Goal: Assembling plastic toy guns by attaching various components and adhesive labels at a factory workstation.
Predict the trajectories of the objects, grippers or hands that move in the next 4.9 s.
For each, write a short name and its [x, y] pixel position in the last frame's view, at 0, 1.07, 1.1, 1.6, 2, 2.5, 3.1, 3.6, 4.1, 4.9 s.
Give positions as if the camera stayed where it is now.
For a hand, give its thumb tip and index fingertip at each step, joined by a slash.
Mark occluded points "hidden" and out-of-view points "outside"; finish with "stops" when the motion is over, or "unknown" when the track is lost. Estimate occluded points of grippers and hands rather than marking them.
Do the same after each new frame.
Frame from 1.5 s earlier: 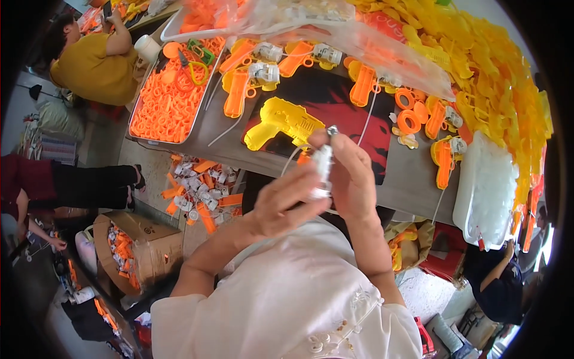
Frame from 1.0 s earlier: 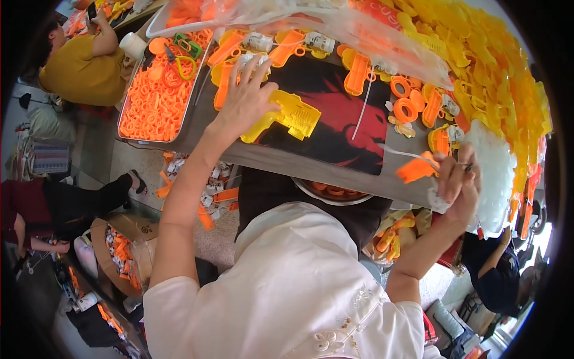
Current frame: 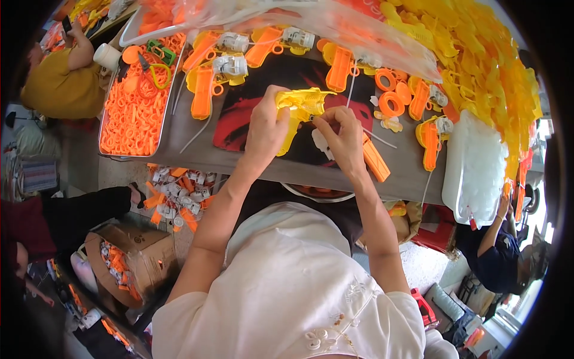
yellow toy gun shell: [300, 107] [299, 107] [300, 106] [292, 102] [277, 103] [289, 103] [273, 101] [270, 100] [277, 101] [278, 99]
white motor mechanism with tube: [323, 143] [320, 146] [320, 146] [311, 104] [322, 115] [306, 116] [302, 119] [302, 120] [304, 123] [306, 119]
orange battery grip: [375, 160] [362, 148] [363, 150] [353, 79] [347, 83] [277, 120] [279, 120] [280, 120] [275, 116] [281, 108]
left hand: [286, 109]/[287, 96] [301, 118]/[295, 116] [301, 118]/[295, 116] [299, 115]/[292, 112] [302, 117]/[307, 100] [280, 133]/[271, 100] [282, 132]/[281, 119] [285, 133]/[284, 121] [276, 126]/[274, 117] [285, 121]/[282, 112]
right hand: [315, 122]/[321, 122] [362, 152]/[375, 135] [366, 160]/[379, 144] [353, 89]/[363, 75] [348, 94]/[358, 75] [322, 119]/[322, 100] [303, 110]/[298, 103] [294, 104]/[292, 100] [308, 113]/[304, 102] [302, 91]/[304, 105]

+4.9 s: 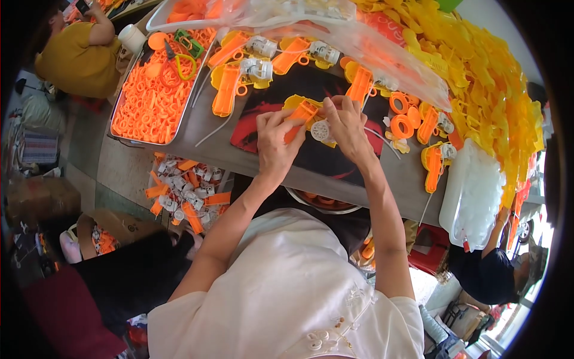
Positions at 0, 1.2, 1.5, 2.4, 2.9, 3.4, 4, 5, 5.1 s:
yellow toy gun shell: [300, 108] [318, 118] [319, 117] [326, 130] [326, 127] [327, 118] [328, 120] [316, 129] [318, 127]
white motor mechanism with tube: [321, 131] [344, 125] [338, 118] [325, 116] [325, 111] [327, 103] [333, 109] [319, 121] [322, 118]
orange battery grip: [300, 118] [303, 124] [302, 120] [287, 142] [285, 141] [286, 129] [281, 134] hidden hidden
left hand: [302, 130]/[300, 121] [310, 129]/[313, 115] [313, 130]/[314, 109] [315, 122]/[330, 100] [315, 120]/[330, 97] [318, 111]/[333, 93] [320, 114]/[336, 99] [310, 129]/[321, 110] [314, 125]/[324, 107]
right hand: [323, 104]/[321, 117] [345, 130]/[348, 110] [352, 108]/[347, 124] [335, 164]/[339, 159] [325, 143]/[345, 102] [324, 130]/[354, 88] [319, 128]/[354, 88] [399, 83]/[402, 76] [399, 83]/[401, 74]

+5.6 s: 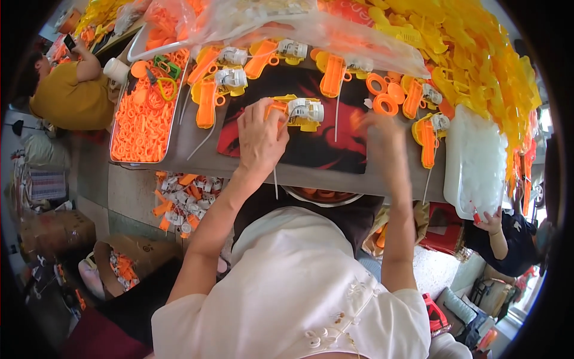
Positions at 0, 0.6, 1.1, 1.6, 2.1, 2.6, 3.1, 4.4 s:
yellow toy gun shell: [292, 111] [292, 112] [291, 110] [295, 113] [283, 105] [277, 103] [281, 111] [284, 70]
white motor mechanism with tube: [307, 110] [307, 109] [307, 109] [309, 110] [293, 109] [292, 107] [297, 113] [308, 66]
orange battery grip: [276, 113] [281, 131] [278, 140] [278, 141] [273, 117] [261, 110] [262, 114] [279, 77]
orange ring trigger: [358, 119] [288, 131] [287, 128] [288, 129] [281, 132] hidden hidden [295, 82]
left hand: [283, 130]/[277, 116] [285, 117]/[281, 109] [289, 116]/[281, 110] [289, 117]/[281, 103] [284, 119]/[282, 108] [285, 126]/[290, 112] [281, 132]/[288, 112] [280, 112]/[289, 90]
right hand: [360, 132]/[361, 126] [294, 142]/[295, 131] [299, 143]/[292, 129] [293, 153]/[287, 133] [303, 123]/[300, 102] [299, 121]/[301, 102] [312, 113]/[316, 91] [432, 48]/[433, 51]

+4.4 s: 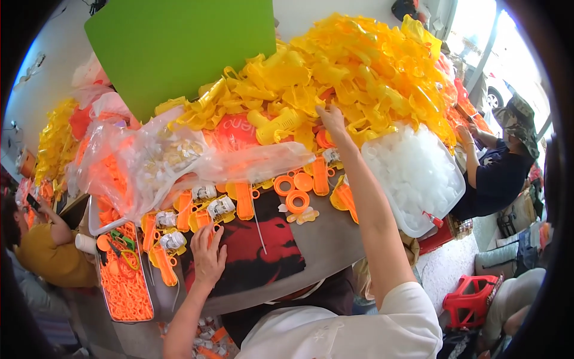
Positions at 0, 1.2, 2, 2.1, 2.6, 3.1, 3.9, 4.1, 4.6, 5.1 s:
yellow toy gun shell: [274, 126] [258, 120] [249, 126] [244, 110] [248, 271] [253, 248] [243, 234] stops
white motor mechanism with tube: hidden hidden hidden hidden hidden hidden hidden [178, 329] [172, 321] [204, 307]
orange battery grip: hidden hidden hidden hidden hidden hidden hidden hidden [217, 323] [241, 310]
left hand: [223, 248]/[220, 228] [224, 248]/[221, 229] [226, 244]/[224, 225] [225, 240]/[224, 222] [217, 278]/[212, 268] [248, 264]/[243, 251] [203, 341]/[198, 330] [184, 333]/[174, 329] [173, 324]/[172, 311] [210, 322]/[203, 292]
right hand: [318, 106]/[322, 106] [267, 116]/[275, 108] [266, 126]/[272, 121] [268, 111]/[274, 106] [261, 250]/[259, 243] [277, 222]/[277, 212] [270, 237]/[263, 222] [272, 235]/[266, 224] [224, 307]/[212, 298] [234, 297]/[227, 292]

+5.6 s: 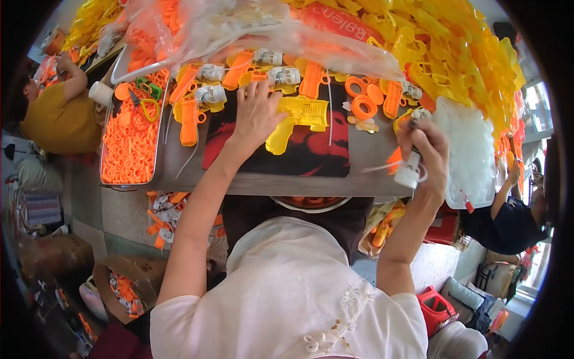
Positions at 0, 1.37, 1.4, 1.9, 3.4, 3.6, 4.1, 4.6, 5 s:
yellow toy gun shell: [296, 117] [308, 120] [309, 120] [309, 124] [315, 120] [286, 119] [286, 119] [304, 119] [298, 117]
white motor mechanism with tube: [408, 170] [326, 158] [325, 159] [323, 159] [320, 146] [320, 146] [320, 146] [316, 146] [318, 140]
orange battery grip: [396, 159] [378, 140] [378, 140] [378, 140] [357, 107] [357, 109] [335, 107] [292, 129] [292, 130]
left hand: [285, 114]/[279, 97] [294, 126]/[297, 110] [294, 126]/[297, 110] [292, 129]/[296, 112] [309, 123]/[303, 112] [324, 117]/[321, 103] [315, 135]/[315, 125] [289, 139]/[291, 116] [293, 141]/[285, 115]
right hand: [409, 130]/[400, 126] [317, 136]/[324, 137] [316, 137]/[324, 137] [315, 137]/[320, 135] [370, 115]/[374, 106] [373, 116]/[376, 108] [349, 122]/[344, 106] [326, 150]/[337, 135] [323, 126]/[324, 119]

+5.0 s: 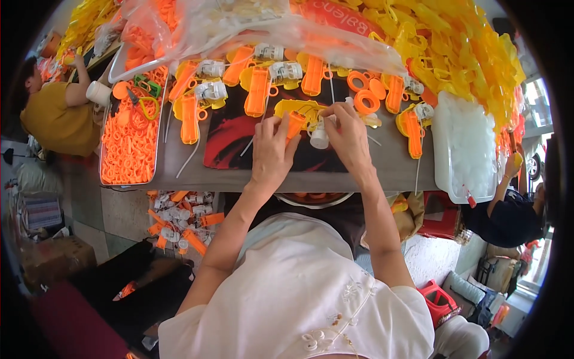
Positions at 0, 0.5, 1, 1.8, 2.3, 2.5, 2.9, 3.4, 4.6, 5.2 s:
yellow toy gun shell: [300, 112] [296, 109] [293, 109] [303, 111] [321, 116] [317, 116] [317, 117] [324, 130] [325, 124] [316, 123]
white motor mechanism with tube: [320, 135] [319, 144] [319, 144] [319, 144] [329, 134] [335, 135] [329, 122] [334, 116] [320, 110] [320, 110]
orange battery grip: [294, 126] [296, 124] [296, 124] [296, 117] [303, 122] [307, 124] [304, 126] hidden hidden hidden
left hand: [294, 137]/[286, 110] [298, 133]/[293, 122] [297, 133]/[293, 124] [299, 133]/[296, 125] [308, 117]/[311, 113] [310, 125]/[310, 117] [312, 129]/[310, 124] [318, 121]/[327, 99] [313, 119]/[318, 97] [311, 116]/[319, 96]
right hand: [325, 121]/[326, 114] [317, 116]/[315, 109] [310, 114]/[305, 106] [317, 124]/[314, 117] [321, 159]/[305, 145] [337, 145]/[325, 125] [337, 112]/[344, 114] [343, 101]/[346, 122] [323, 147]/[326, 144] [311, 132]/[316, 117]

